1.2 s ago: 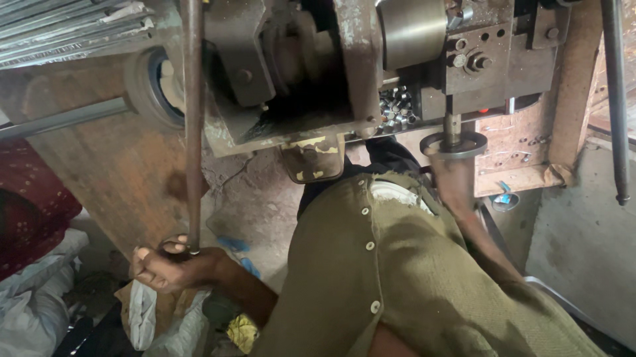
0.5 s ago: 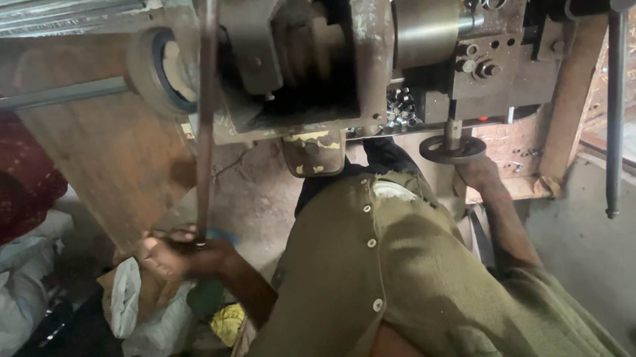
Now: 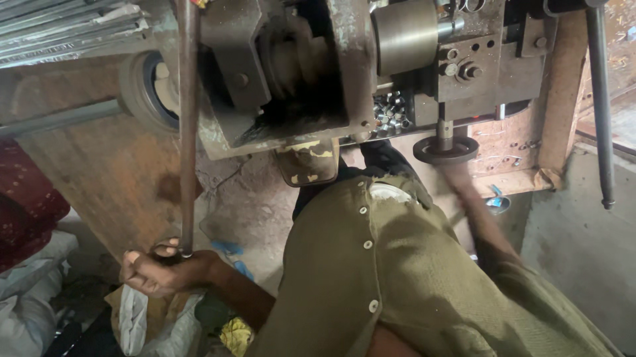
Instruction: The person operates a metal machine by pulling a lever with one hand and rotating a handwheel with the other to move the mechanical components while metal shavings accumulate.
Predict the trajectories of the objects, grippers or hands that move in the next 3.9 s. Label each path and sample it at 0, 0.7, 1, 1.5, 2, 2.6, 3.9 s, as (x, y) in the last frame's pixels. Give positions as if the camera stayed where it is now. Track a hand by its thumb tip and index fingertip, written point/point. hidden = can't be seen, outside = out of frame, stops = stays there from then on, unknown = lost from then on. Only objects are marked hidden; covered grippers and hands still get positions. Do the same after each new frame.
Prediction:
long brown metal lever: (188, 127) (185, 128) (187, 128) (205, 134) (204, 142) (205, 134) (183, 131)
dark metal handwheel: (445, 150) (444, 149) (445, 149) (457, 154) (458, 142) (449, 143) (442, 152)
left hand: (129, 257)/(138, 249) (129, 257)/(137, 249) (129, 258)/(141, 248) (141, 246)/(140, 241) (140, 258)/(140, 251) (139, 260)/(140, 254) (134, 264)/(144, 256)
right hand: (434, 155)/(431, 148) (493, 142)/(457, 154) (488, 144)/(457, 150) (473, 178)/(463, 181) (417, 145)/(421, 142) (460, 147)/(443, 150) (416, 174)/(417, 174)

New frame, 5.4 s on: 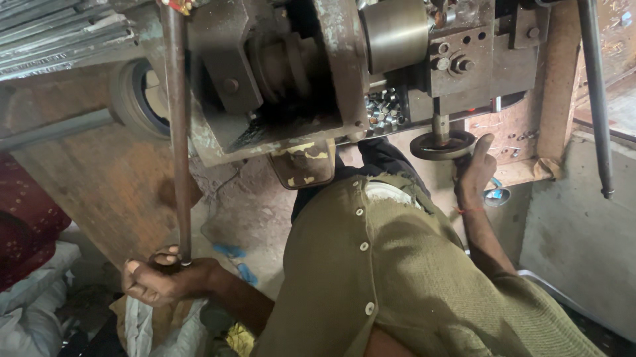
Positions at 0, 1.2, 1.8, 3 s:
right hand: (491, 134)/(457, 151) (433, 166)/(423, 171) (480, 142)/(452, 139) (410, 169)/(415, 172)

